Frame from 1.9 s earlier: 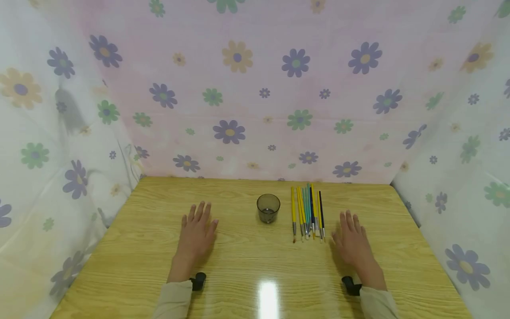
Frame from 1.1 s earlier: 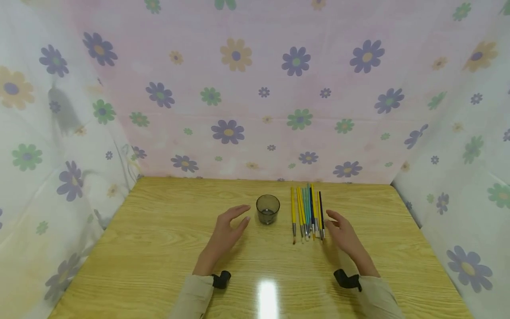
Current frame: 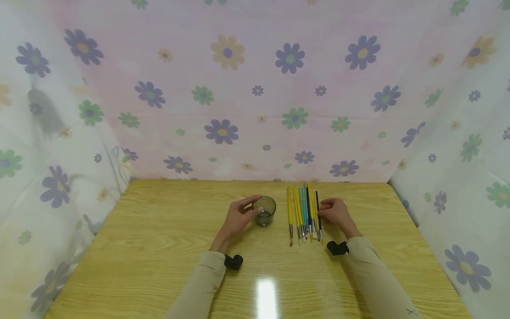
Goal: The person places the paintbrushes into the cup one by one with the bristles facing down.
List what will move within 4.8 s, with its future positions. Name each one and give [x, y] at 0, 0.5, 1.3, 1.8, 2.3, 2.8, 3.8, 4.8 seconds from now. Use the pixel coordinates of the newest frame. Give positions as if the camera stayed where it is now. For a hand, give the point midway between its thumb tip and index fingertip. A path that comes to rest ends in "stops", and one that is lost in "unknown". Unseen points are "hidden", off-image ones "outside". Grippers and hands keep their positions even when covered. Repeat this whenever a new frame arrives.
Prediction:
thin dark purple paintbrush: [318, 213] [318, 213] [322, 213] [322, 214] [323, 215] [325, 217] [323, 213] [305, 196]
right hand: [314, 208] [315, 209] [315, 210] [315, 210] [316, 211] [317, 216] [318, 204] [300, 193]

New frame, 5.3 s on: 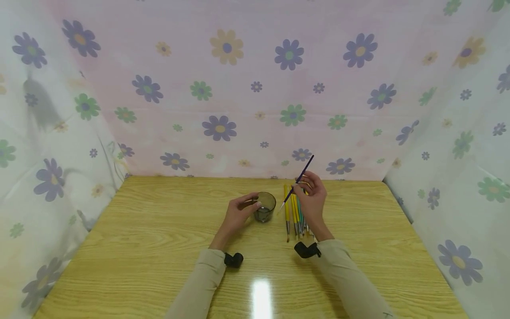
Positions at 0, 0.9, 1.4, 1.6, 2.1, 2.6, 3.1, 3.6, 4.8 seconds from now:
thin dark purple paintbrush: [296, 183] [286, 181] [283, 186] [281, 186] [278, 188] stops
right hand: [293, 179] [282, 179] [280, 182] [278, 182] [274, 185] [272, 186] [283, 188] [305, 194] [311, 205]

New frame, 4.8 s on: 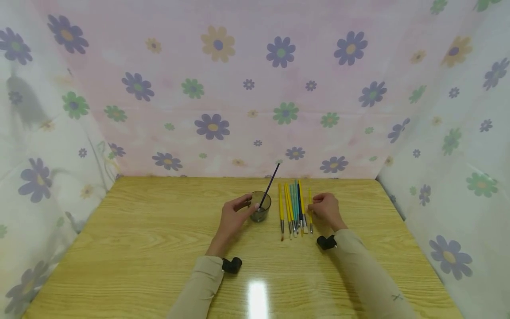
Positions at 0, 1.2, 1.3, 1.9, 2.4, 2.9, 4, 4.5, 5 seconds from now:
thin yellow paintbrush: [310, 211] [316, 210] [316, 210] [318, 205] [314, 197] [307, 197] [288, 190] [287, 180] [281, 182]
right hand: [305, 204] [309, 204] [309, 204] [312, 200] [307, 192] [300, 193] [282, 190] [280, 181] [275, 181]

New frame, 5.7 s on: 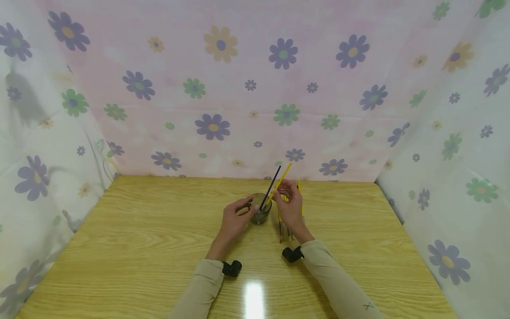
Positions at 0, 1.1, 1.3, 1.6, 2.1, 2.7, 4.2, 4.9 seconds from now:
wide yellow paintbrush: [302, 207] [302, 207] [302, 207] [302, 207] [302, 207] [303, 207] [308, 204] [305, 197]
right hand: [271, 186] [277, 191] [287, 192] [298, 195] [301, 198] [296, 202] [303, 196] [302, 193]

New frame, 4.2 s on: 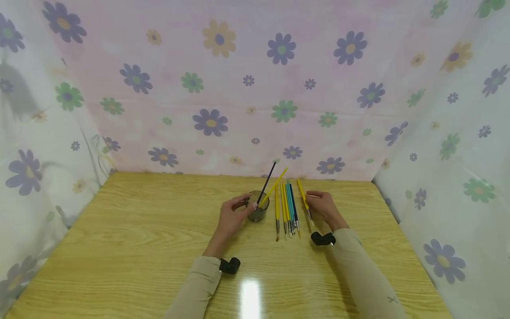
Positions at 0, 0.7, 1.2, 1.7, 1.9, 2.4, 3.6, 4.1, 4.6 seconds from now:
wide yellow paintbrush: [305, 202] [302, 195] [299, 194] [303, 181] [298, 179] [283, 180] [272, 182] stops
right hand: [301, 195] [300, 191] [295, 190] [296, 180] [291, 178] [276, 182] [263, 187] [272, 188] [290, 194]

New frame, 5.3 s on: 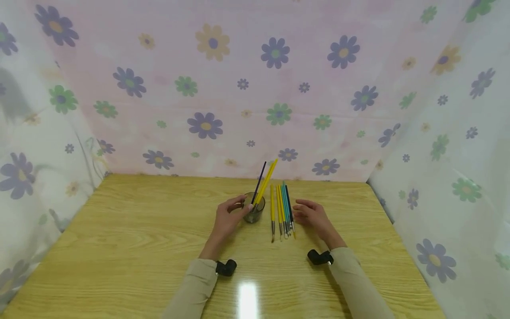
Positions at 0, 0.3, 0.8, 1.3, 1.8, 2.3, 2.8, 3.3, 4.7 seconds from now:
navy blue paintbrush: [290, 208] [290, 208] [290, 208] [293, 209] [296, 209] [295, 209] [296, 209] [297, 209] [300, 189]
right hand: [292, 202] [291, 203] [288, 200] [287, 201] [291, 203] [289, 205] [290, 205] [291, 204] [292, 189]

